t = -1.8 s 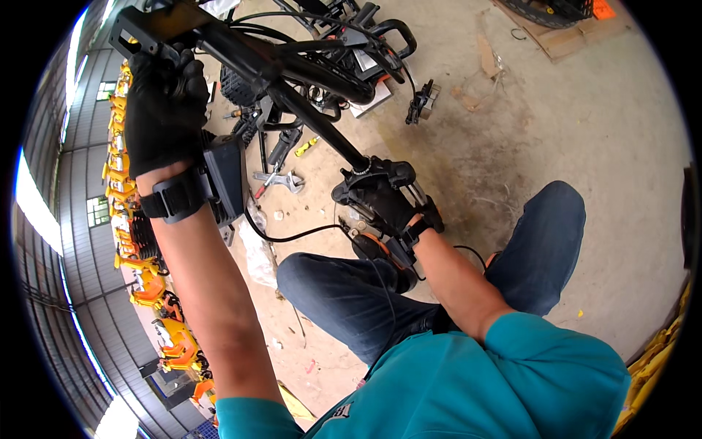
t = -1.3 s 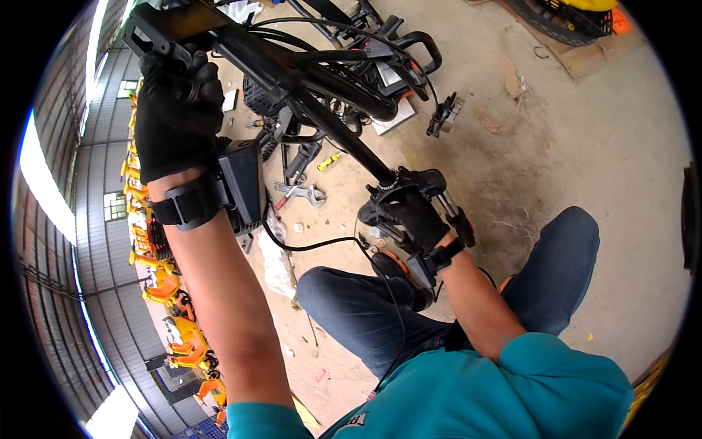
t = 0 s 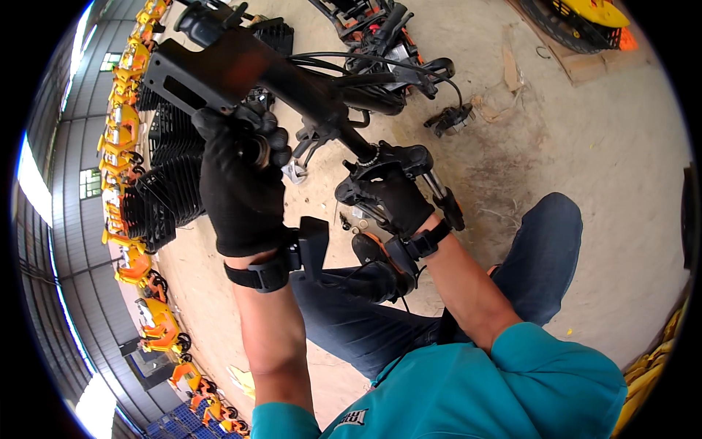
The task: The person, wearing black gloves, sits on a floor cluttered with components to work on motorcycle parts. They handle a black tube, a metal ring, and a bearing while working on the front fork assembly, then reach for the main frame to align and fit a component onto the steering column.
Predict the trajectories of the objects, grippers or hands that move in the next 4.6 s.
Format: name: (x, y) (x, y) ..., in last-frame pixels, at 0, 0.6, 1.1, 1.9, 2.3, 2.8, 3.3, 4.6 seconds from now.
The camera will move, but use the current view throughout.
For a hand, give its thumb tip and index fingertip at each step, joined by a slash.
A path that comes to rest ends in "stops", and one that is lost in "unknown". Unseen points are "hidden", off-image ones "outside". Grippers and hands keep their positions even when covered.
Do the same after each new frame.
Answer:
black front fork assembly: (382, 170) (389, 168) (397, 184) (395, 180) (406, 172) (420, 169) (424, 160) (393, 158)
metal bearing ring: (259, 150) (276, 168) (300, 187) (303, 184) (309, 183) (312, 186) hidden (336, 203)
black motorcycle main frame: (287, 79) (296, 83) (313, 94) (318, 107) (311, 100) (283, 80) (286, 65) (338, 112)
left hand: (258, 136)/(254, 125) (271, 147)/(278, 132) (252, 150)/(305, 154) (309, 166)/(291, 143) (262, 143)/(304, 140) (282, 144)/(327, 149) (292, 148)/(334, 150) (296, 161)/(343, 165)
right hand: (358, 184)/(359, 165) (365, 182)/(368, 163) (379, 196)/(377, 174) (377, 223)/(361, 207) (383, 226)/(380, 211) (430, 185)/(431, 170) (429, 172)/(427, 170) (412, 168)/(412, 155)

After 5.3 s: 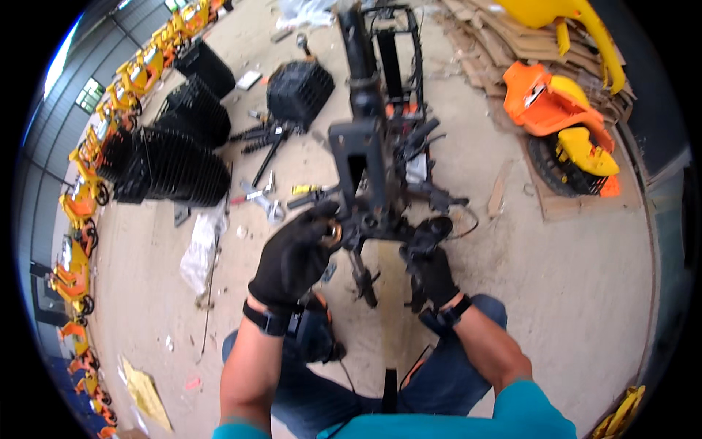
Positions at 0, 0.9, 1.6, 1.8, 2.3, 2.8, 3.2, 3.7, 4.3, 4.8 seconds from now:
metal bearing ring: (331, 233) (267, 147) (346, 7) (352, 10) (354, 26) (360, 48) (361, 49) (356, 50) stops
left hand: (322, 231)/(333, 209) (276, 146)/(276, 114) outside outside (348, 16)/(352, 1) (351, 44)/(356, 36) (352, 45)/(353, 42) (344, 33)/(347, 36) stops

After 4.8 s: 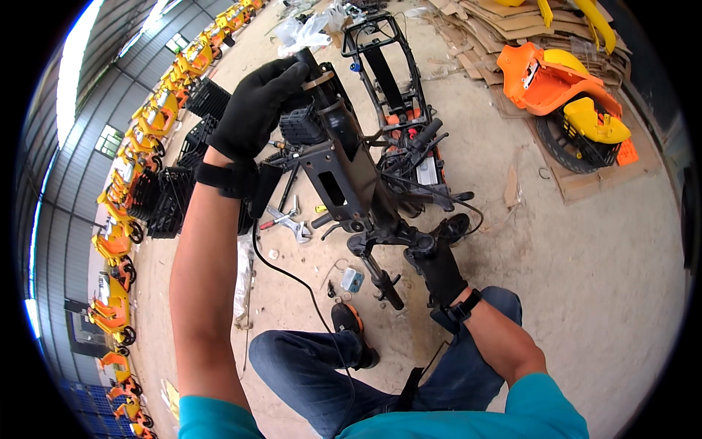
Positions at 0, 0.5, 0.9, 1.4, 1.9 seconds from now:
black front fork assembly: (389, 239) (391, 239) (391, 239) (394, 237) (403, 236)
left hand: (306, 70)/(314, 67) (323, 78)/(319, 70) (304, 78)/(305, 69) (376, 261)/(374, 236) (390, 246)/(390, 254)

